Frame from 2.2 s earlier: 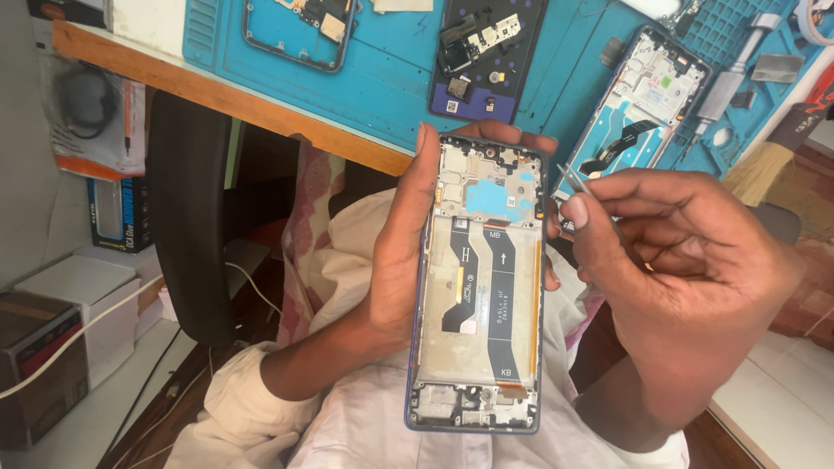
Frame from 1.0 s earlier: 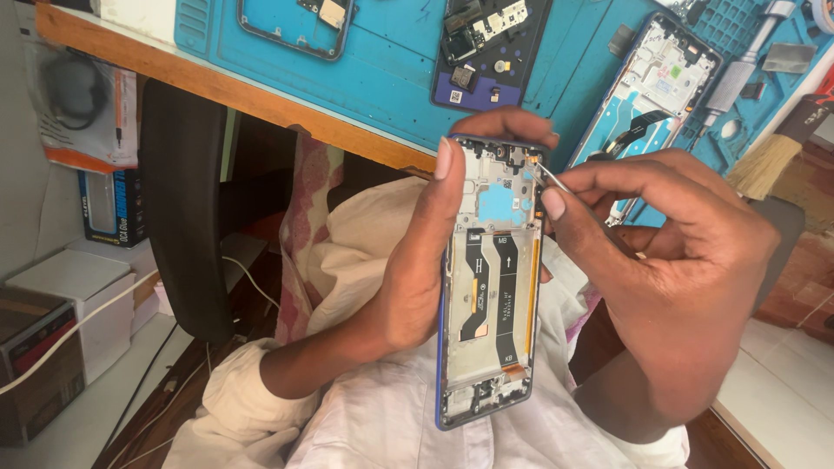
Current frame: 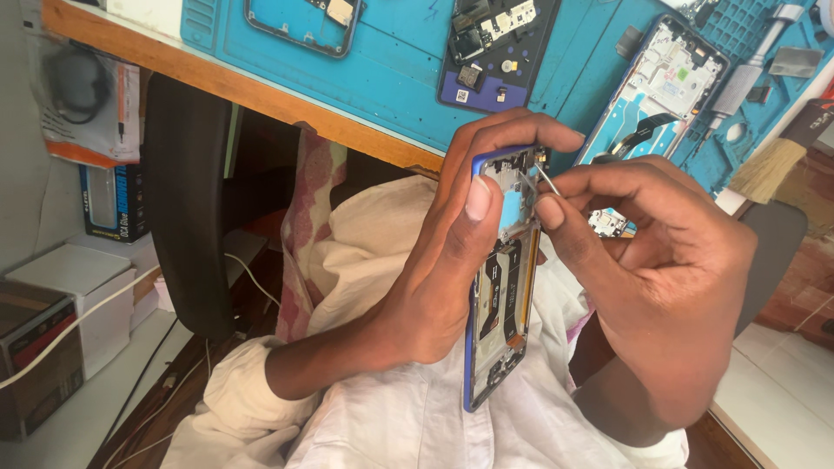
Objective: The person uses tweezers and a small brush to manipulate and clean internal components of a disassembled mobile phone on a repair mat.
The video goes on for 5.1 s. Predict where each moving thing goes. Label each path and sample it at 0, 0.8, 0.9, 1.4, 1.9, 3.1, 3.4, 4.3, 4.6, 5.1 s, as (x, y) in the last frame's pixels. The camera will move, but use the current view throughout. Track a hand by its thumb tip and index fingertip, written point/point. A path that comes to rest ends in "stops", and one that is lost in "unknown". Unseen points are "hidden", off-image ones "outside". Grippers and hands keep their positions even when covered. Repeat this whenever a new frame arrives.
blue phone chassis with ribbon cables: (504, 276) (509, 265) (507, 266) (506, 268) (507, 268) (498, 256) (495, 254) stops
metal tweezers: (593, 228) (586, 229) (579, 229) (591, 230) (591, 229) (558, 217) (558, 214) (553, 214) (561, 204) (562, 218)
small earpiece speaker module: (526, 160) (531, 154) (527, 157) (532, 151) (532, 151) (518, 148) stops
left hand: (472, 186)/(546, 150) (476, 178)/(543, 140) (470, 184)/(535, 145) (468, 153)/(548, 141) (470, 155)/(545, 142) (456, 155)/(527, 141) (456, 152)/(528, 139) (452, 151)/(519, 138) (469, 147)/(527, 126) (459, 142)/(527, 138)
right hand: (546, 209)/(567, 181) (553, 200)/(574, 176) (546, 193)/(566, 172) (553, 193)/(578, 169) (553, 192)/(580, 169) (537, 191)/(548, 185) (534, 188)/(547, 180) (523, 189)/(540, 161) (535, 178)/(550, 158) (532, 170)/(541, 159)

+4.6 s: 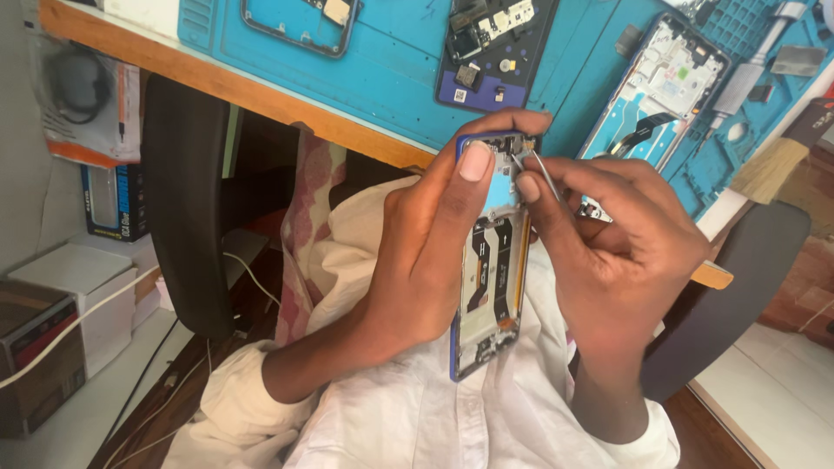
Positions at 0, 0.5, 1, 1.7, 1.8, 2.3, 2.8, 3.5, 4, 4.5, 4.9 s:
blue phone chassis with ribbon cables: (493, 254) (490, 254) (503, 278) (498, 279) (498, 278) (502, 278) (503, 280) (497, 232) (495, 239) (492, 245) (491, 236)
metal tweezers: (562, 206) (563, 218) (582, 214) (590, 218) (592, 222) (583, 236) (584, 236) (630, 216) (634, 229) stops
small earpiece speaker module: (515, 146) (513, 150) (558, 176) (541, 172) (540, 171) (539, 174) (545, 177) (564, 197) (575, 204) stops
left hand: (470, 148)/(527, 127) (459, 143)/(528, 139) (483, 162)/(550, 154) (507, 170)/(544, 139) (512, 167)/(548, 136) (507, 175)/(550, 149) (515, 174)/(563, 163) (553, 214)/(554, 184) (552, 217)/(546, 193) (534, 214)/(551, 180) (549, 222)/(548, 196)
right hand: (536, 179)/(550, 159) (532, 171)/(542, 161) (546, 184)/(577, 175) (532, 175)/(564, 157) (532, 177)/(563, 163) (532, 183)/(565, 171) (535, 179)/(568, 179) (598, 198)/(583, 201) (611, 210)/(577, 205) (591, 217)/(573, 200) (596, 223)/(579, 219)

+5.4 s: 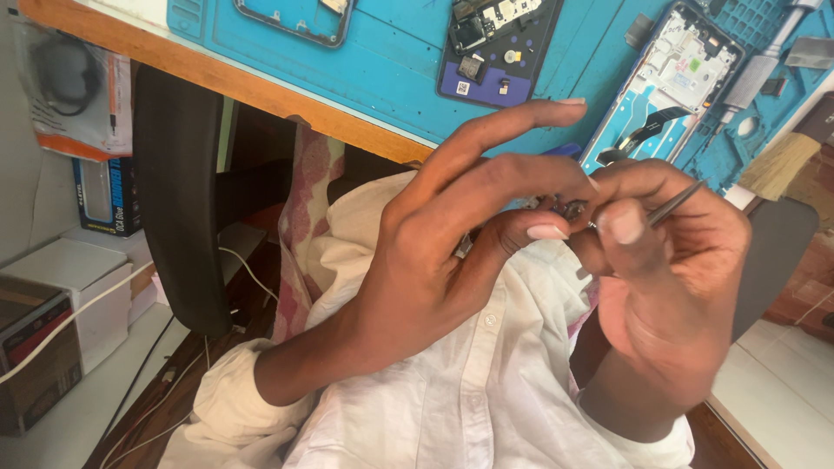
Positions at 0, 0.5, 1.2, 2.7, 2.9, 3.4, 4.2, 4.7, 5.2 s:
blue phone chassis with ribbon cables: (498, 219) (481, 218) (547, 222) (550, 236) (555, 232) (549, 243) (555, 240) (562, 216) (528, 212)
metal tweezers: (649, 220) (636, 234) (743, 270) (779, 202) (742, 196) (725, 183) stops
red-handled brush: (818, 121) (818, 121) (818, 121) (818, 121) (818, 121) (818, 121) outside (715, 172) (715, 179)
small earpiece speaker module: (571, 210) (555, 203) (644, 266) (632, 232) (635, 210) (596, 208) (616, 210) (630, 215) (628, 236)
left hand: (552, 215)/(568, 189) (531, 197)/(545, 186) (624, 261)/(663, 230) (628, 234)/(621, 217) (624, 220)/(614, 218) (585, 186)/(601, 217) (605, 184)/(606, 224) (638, 215)/(635, 206) (618, 250)/(631, 213)
right hand: (623, 214)/(598, 201) (581, 215)/(578, 201) (676, 270)/(656, 259) (774, 175)/(808, 144) (728, 156)/(752, 145) (753, 99)/(791, 84) outside (628, 223)/(670, 207) (638, 230)/(666, 218)

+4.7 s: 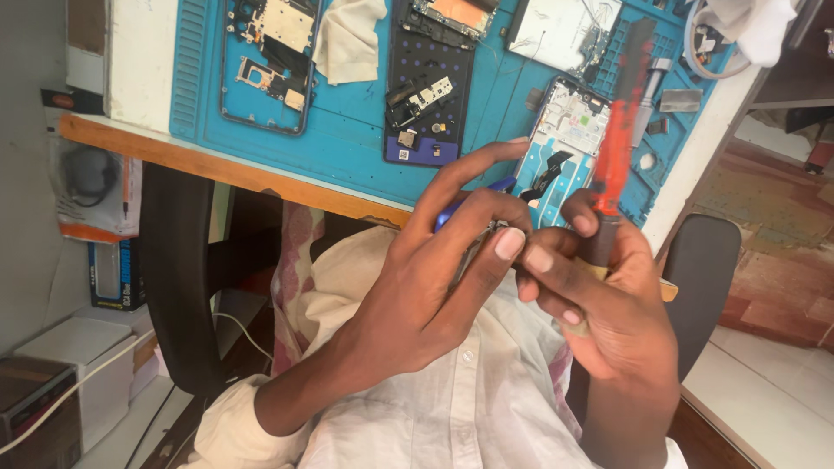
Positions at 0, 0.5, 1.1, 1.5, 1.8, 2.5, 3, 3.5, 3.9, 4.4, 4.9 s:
blue phone chassis with ribbon cables: (469, 248) (443, 247) (479, 263) (494, 260) (490, 260) (469, 272) (472, 270) (470, 262) (457, 266) (452, 257) (448, 253)
red-handled brush: (607, 202) (602, 208) (759, 399) outside (708, 399) (697, 461) (650, 401) (688, 419) (601, 430) (620, 449) (556, 400)
small earpiece speaker module: (517, 241) (519, 257) (511, 242) (528, 228) (511, 221) (509, 259) (506, 246) (493, 233) (487, 238) (496, 241) (484, 227)
left hand: (518, 240)/(525, 234) (517, 270)/(515, 240) (500, 238)/(514, 234) (518, 220)/(527, 220) (507, 213)/(513, 222) (491, 247)/(506, 256) (489, 232)/(499, 243) (490, 223)/(492, 227) (486, 228)/(491, 227) (486, 224)/(495, 229) (483, 216)/(488, 221)
right hand: (546, 249)/(582, 233) (548, 254)/(574, 242) (576, 351)/(629, 301) (609, 345)/(670, 301) (529, 310)/(580, 295) (539, 322)/(539, 314) (553, 276)/(541, 263) (558, 271)/(580, 256) (504, 290)/(526, 269) (516, 298)/(550, 287) (490, 274)/(511, 246)

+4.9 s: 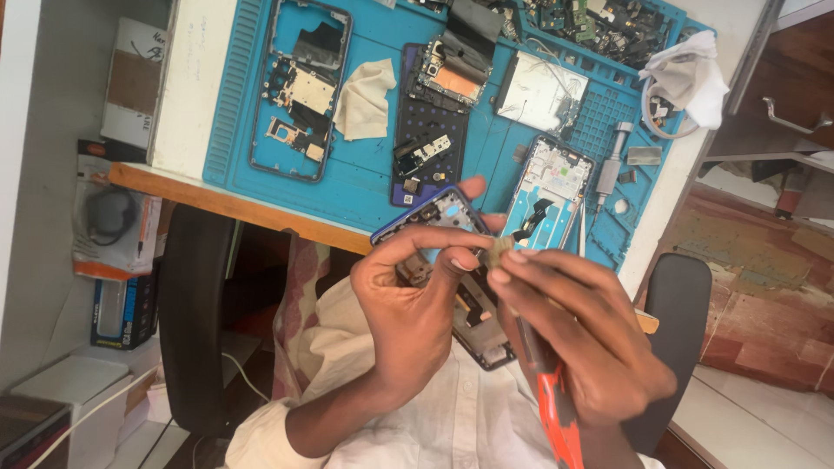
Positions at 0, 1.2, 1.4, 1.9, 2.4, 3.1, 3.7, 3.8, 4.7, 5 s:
blue phone chassis with ribbon cables: (451, 278) (468, 285) (470, 285) (475, 302) (467, 299) (474, 300) (460, 299) (466, 305) (482, 343) (481, 347)
red-handled brush: (550, 380) (609, 362) (625, 358) (629, 383) (568, 393) (668, 393) (631, 402) (658, 396) (707, 386) (698, 386)
small earpiece speaker module: (481, 254) (490, 263) (497, 258) (497, 274) (488, 269) (528, 302) (513, 304) (519, 313) (537, 340) (536, 347)
left hand: (480, 245)/(485, 249) (487, 267)/(478, 272) (495, 264)/(485, 271) (499, 279)/(487, 280) (495, 279)/(473, 286) (528, 312)/(509, 315) (515, 321)/(497, 314) (518, 332)/(495, 327) (521, 368)/(512, 345) (522, 363)/(515, 347)
right hand: (488, 295)/(506, 269) (515, 294)/(529, 270) (524, 277)/(544, 256) (521, 286)/(544, 271) (504, 304)/(516, 284) (568, 321)/(592, 326) (548, 338)/(575, 325) (568, 338)/(601, 324) (624, 365)/(661, 358) (609, 355)/(643, 348)

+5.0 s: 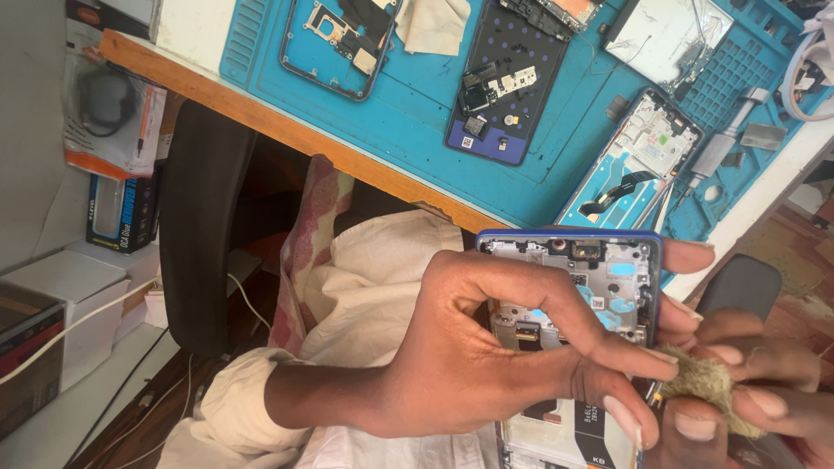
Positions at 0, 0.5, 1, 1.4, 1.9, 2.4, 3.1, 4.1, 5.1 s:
blue phone chassis with ribbon cables: (571, 370) (555, 347) (568, 354) (549, 311) (559, 334) (574, 328) (577, 365) (552, 325) (558, 360)
red-handled brush: (786, 440) (747, 447) (752, 459) outside outside outside outside outside outside
small earpiece speaker module: (654, 392) (583, 291) (586, 301) (591, 319) (597, 351) (619, 344) (617, 373) (593, 325) (567, 266)
left hand: (628, 406)/(622, 385) (579, 318)/(572, 299) (585, 315)/(565, 311) (580, 309)/(570, 311) (586, 331)/(571, 344) (614, 326)/(595, 339) (601, 360)/(585, 370) (582, 307)/(572, 326) (563, 283)/(576, 256)
right hand: (674, 376)/(723, 381) (639, 342)/(685, 345) (623, 334)/(679, 341) (608, 369)/(657, 350) (629, 414)/(665, 395) (598, 382)/(652, 375) (651, 436)/(651, 408) (588, 373)/(631, 359) (794, 189)/(788, 194)

